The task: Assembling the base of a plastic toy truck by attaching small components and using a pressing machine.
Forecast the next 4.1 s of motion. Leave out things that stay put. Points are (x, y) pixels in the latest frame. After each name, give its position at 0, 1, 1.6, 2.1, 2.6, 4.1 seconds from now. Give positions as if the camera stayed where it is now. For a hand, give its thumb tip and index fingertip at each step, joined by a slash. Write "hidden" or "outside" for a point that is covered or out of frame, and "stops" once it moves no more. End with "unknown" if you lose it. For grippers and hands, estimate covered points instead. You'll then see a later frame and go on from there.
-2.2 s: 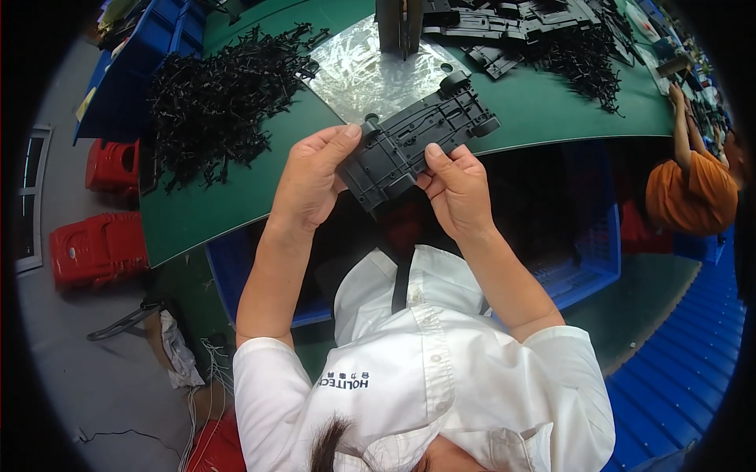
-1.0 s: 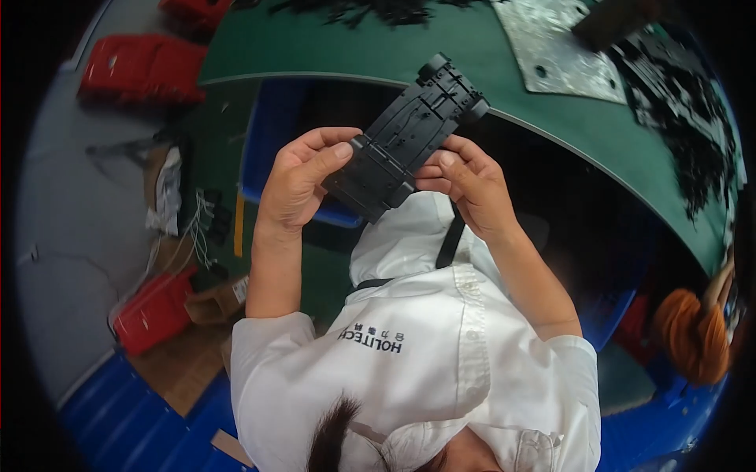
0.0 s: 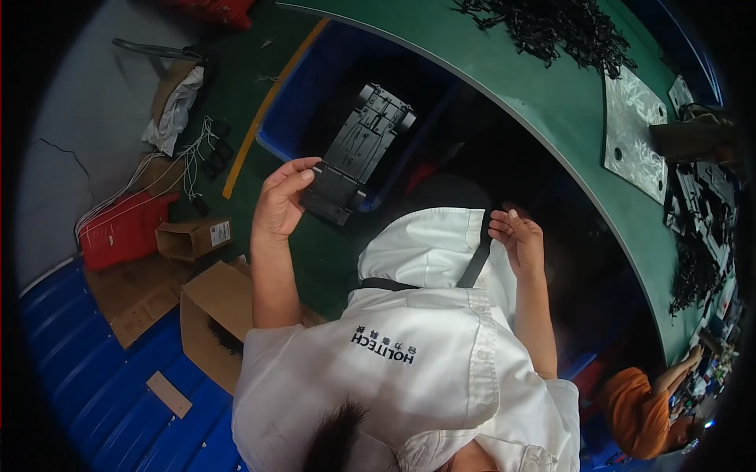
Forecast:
black toy truck chassis: (358, 153) (338, 148) hidden hidden hidden hidden
left hand: (307, 174)/(316, 160) (311, 145)/(304, 136) (469, 40)/(469, 23) (510, 38)/(513, 26) (509, 32)/(514, 24) (500, 15)/(497, 7)
right hand: (514, 210)/(503, 211) (507, 213)/(499, 210) (523, 239)/(512, 235) (684, 283)/(680, 272) (697, 157)/(699, 166) (735, 220)/(733, 218)

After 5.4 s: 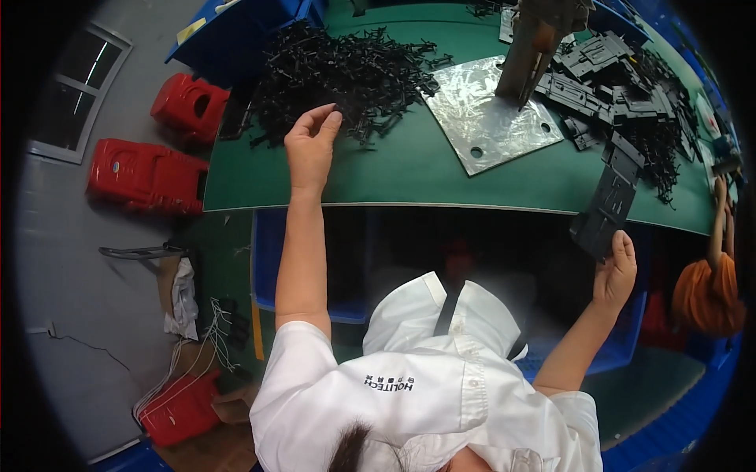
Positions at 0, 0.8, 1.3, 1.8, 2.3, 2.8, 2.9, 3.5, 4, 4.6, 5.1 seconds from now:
black toy truck chassis: (611, 197) (541, 207) (524, 207) stops
small black plastic axle piece: (344, 109) (505, 236) (524, 259) stops
left hand: (337, 116)/(333, 108) (488, 242)/(494, 227) (509, 259)/(515, 249) (506, 259)/(512, 248) (502, 256)/(507, 245) (511, 253)/(515, 246) (510, 254)/(514, 245) (504, 253)/(514, 245) stops
right hand: (620, 233)/(617, 229) (560, 240)/(555, 237) (538, 243)/(536, 238) (537, 243)/(533, 239) unknown

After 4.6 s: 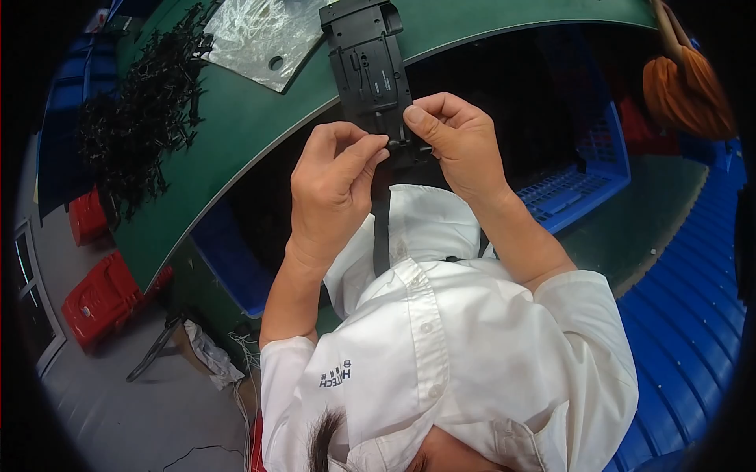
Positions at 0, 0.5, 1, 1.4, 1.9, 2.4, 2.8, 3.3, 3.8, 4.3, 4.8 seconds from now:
black toy truck chassis: (370, 80) (370, 81) (393, 93) (382, 131) (428, 186) (400, 205) (396, 199) stops
small black plastic axle piece: (403, 145) (403, 143) (428, 148) (448, 187) hidden hidden hidden hidden hidden hidden hidden
left hand: (379, 151)/(383, 137) (379, 151)/(382, 139) (405, 206)/(407, 152) (404, 211)/(431, 193) (417, 170)/(413, 135) (392, 169)/(383, 146) (378, 171)/(372, 144) (378, 174)/(372, 147) (353, 164)/(372, 151) (351, 162)/(373, 151) (358, 159)/(375, 156)
right hand: (412, 112)/(409, 113) (413, 114)/(409, 113) (433, 113)/(436, 110) (441, 151)/(444, 155) (504, 172)/(477, 110) (433, 154)/(409, 134) (425, 137)/(401, 129) (423, 139)/(400, 134) stops

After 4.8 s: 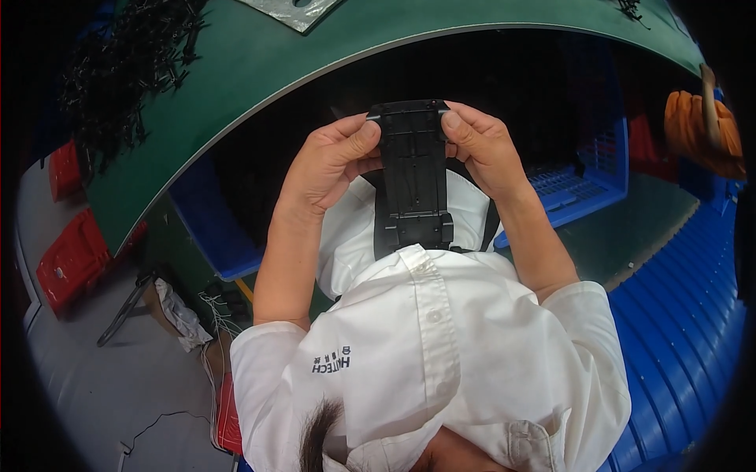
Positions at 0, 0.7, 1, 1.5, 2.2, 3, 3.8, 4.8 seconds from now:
left hand: (376, 123)/(392, 122) (375, 122)/(389, 120) (380, 121)/(393, 122) (379, 120)/(390, 124) (378, 121)/(392, 126) (380, 135)/(385, 120) (385, 139)/(388, 120) (377, 144)/(379, 126)

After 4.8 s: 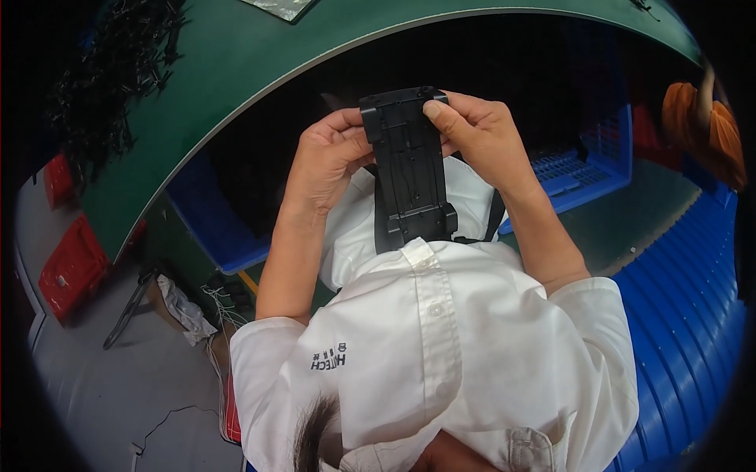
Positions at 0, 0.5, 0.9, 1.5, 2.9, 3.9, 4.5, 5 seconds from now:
left hand: (374, 132)/(375, 113) (383, 158)/(375, 121) (366, 141)/(374, 120) (378, 144)/(375, 121) (381, 158)/(376, 120) (365, 124)/(376, 105) stops

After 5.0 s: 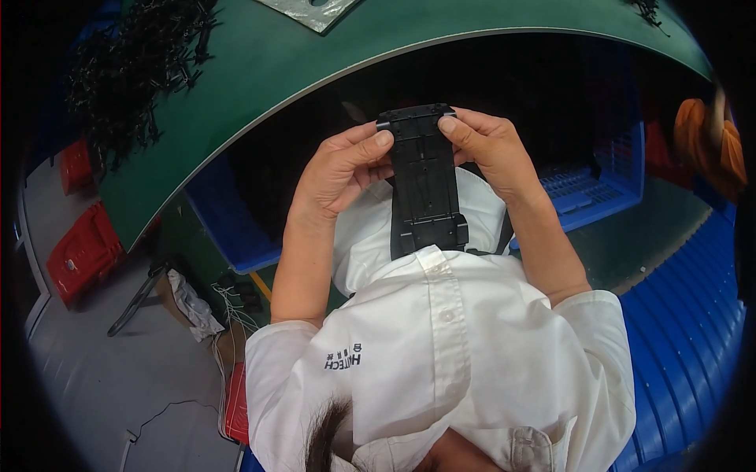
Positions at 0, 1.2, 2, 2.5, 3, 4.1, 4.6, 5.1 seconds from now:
right hand: (444, 120)/(434, 113) (444, 122)/(433, 117) (445, 122)/(433, 118) (446, 123)/(434, 121) (447, 124)/(434, 121) (459, 123)/(440, 122) stops

